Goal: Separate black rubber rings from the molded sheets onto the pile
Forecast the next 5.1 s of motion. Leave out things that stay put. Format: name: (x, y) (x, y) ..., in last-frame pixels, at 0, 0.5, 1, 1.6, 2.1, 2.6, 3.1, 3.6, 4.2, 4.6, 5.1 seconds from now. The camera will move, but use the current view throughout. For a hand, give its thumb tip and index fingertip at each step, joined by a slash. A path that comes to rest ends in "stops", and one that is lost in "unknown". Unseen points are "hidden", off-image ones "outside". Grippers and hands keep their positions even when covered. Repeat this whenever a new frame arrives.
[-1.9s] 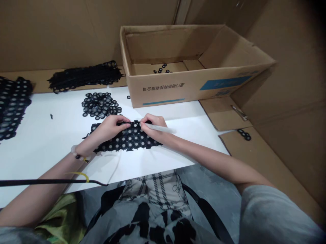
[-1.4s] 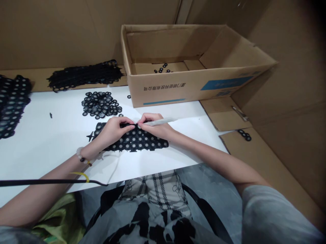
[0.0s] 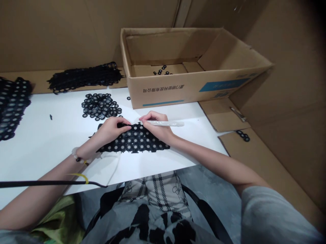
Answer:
black perforated rubber sheet: (134, 138) (136, 140) (134, 140) (140, 140) (138, 141) (138, 140) (142, 141) (145, 142) stops
white pen-like tool: (163, 123) (159, 126) (156, 132) (157, 126) (157, 131) (156, 130) (159, 125) (156, 127) (154, 131) (151, 122) (147, 121)
left hand: (132, 127)/(131, 127) (133, 130)/(132, 129) (134, 130)/(135, 133) (133, 129)/(132, 129) (133, 129)/(133, 131) (132, 129)/(132, 131) (130, 129)/(129, 129) (132, 130)/(131, 131) (132, 131)/(133, 132) (129, 130)/(127, 130) (127, 128)/(125, 130)
right hand: (142, 122)/(143, 124) (139, 126)/(141, 129) (138, 128)/(138, 131) (139, 126)/(140, 129) (138, 128)/(139, 130) (137, 128)/(139, 130) (140, 125)/(142, 128) (137, 127)/(139, 130) (137, 128)/(138, 131) (135, 124)/(136, 126) (132, 125)/(133, 126)

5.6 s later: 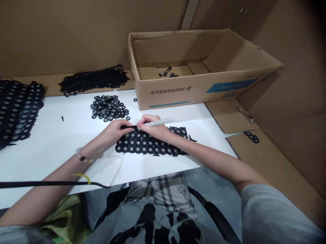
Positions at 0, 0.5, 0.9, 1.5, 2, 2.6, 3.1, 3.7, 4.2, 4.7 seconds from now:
white pen-like tool: (153, 123) (154, 125) (150, 122) (150, 124) (148, 129) (150, 124) (150, 126) (148, 130) (148, 129) (147, 132)
left hand: (134, 129)/(133, 130) (131, 130)/(131, 132) (130, 130)/(128, 130) (129, 130)/(128, 131) (129, 133)/(129, 134) (125, 130)/(118, 131) (129, 128)/(119, 131) (129, 129)/(124, 132) stops
right hand: (140, 126)/(141, 128) (139, 126)/(140, 128) (133, 126)/(135, 128) (133, 125)/(135, 128) (132, 128)/(134, 131) (131, 124)/(134, 126) (132, 124)/(135, 128) stops

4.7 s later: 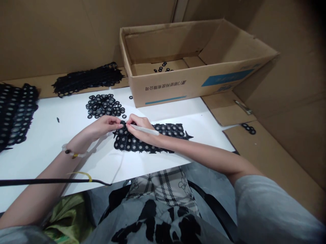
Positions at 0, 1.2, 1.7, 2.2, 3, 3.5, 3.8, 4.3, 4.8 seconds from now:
white pen-like tool: (143, 129) (145, 127) (147, 125) (145, 126) (147, 124) (141, 124) (140, 125) (141, 127) (142, 124)
left hand: (125, 126)/(120, 129) (127, 125)/(120, 127) (127, 123)/(122, 125) (128, 123)/(124, 126) (126, 126)/(122, 126) (120, 135)/(108, 133) (119, 137)/(113, 139) (119, 135)/(112, 137) (119, 133)/(115, 135)
right hand: (128, 125)/(129, 127) (129, 123)/(131, 125) (129, 123)/(131, 124) (130, 123)/(131, 125) (129, 122)/(131, 123) (126, 130)/(127, 130) (120, 129)/(123, 129) (123, 132)/(125, 132) (122, 129)/(125, 130)

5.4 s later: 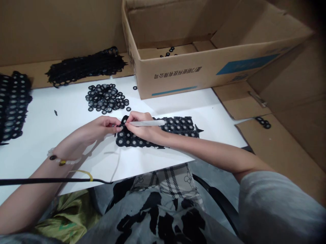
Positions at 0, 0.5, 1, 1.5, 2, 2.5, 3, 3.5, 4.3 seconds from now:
black perforated rubber sheet: (156, 133) (156, 133) (156, 135) (156, 134) (156, 134) (156, 135) (151, 138) stops
white pen-like tool: (146, 123) (152, 117) (158, 120) (154, 124) (155, 123) (151, 127) (153, 118) (155, 126) (152, 128)
left hand: (124, 129)/(119, 131) (128, 129)/(116, 131) (130, 133)/(119, 136) (130, 133)/(117, 136) (130, 132)/(117, 136) (130, 134)/(121, 136) (130, 139)/(122, 136) (130, 133)/(119, 137) (129, 133)/(116, 135)
right hand: (127, 125)/(129, 126) (132, 123)/(136, 123) (135, 127)/(137, 127) (134, 130)/(136, 131) (134, 129)/(135, 131) (133, 129)/(133, 131) (133, 128)/(135, 128) (135, 130)/(136, 132) (133, 130)/(135, 133)

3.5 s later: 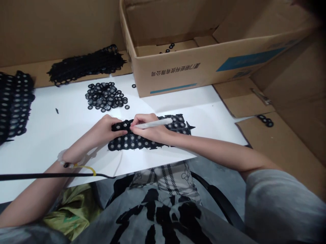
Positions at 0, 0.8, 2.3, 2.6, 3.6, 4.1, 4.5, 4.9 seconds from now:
black perforated rubber sheet: (148, 134) (148, 133) (140, 133) (140, 133) (138, 133) (139, 133) (139, 133) (134, 135)
left hand: (128, 131)/(117, 134) (127, 130)/(114, 133) (127, 131)/(118, 133) (128, 131)/(121, 131) stops
right hand: (133, 128)/(133, 129) (131, 128)/(133, 130) (130, 128)/(131, 129) (129, 128)/(131, 130) (137, 128)/(135, 126) stops

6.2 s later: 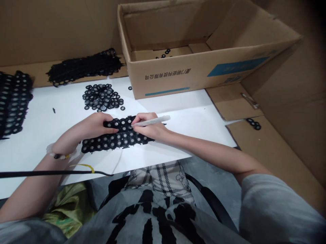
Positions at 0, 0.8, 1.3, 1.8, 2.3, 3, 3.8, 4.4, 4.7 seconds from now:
black perforated rubber sheet: (121, 134) (122, 134) (123, 134) (116, 135) (119, 135) (119, 135) (115, 137) stops
left hand: (120, 130)/(111, 131) (126, 130)/(116, 130) (127, 131)/(120, 131) (121, 131)/(114, 130) (126, 130)/(117, 130) (125, 131)/(118, 132) (127, 132)/(121, 129) stops

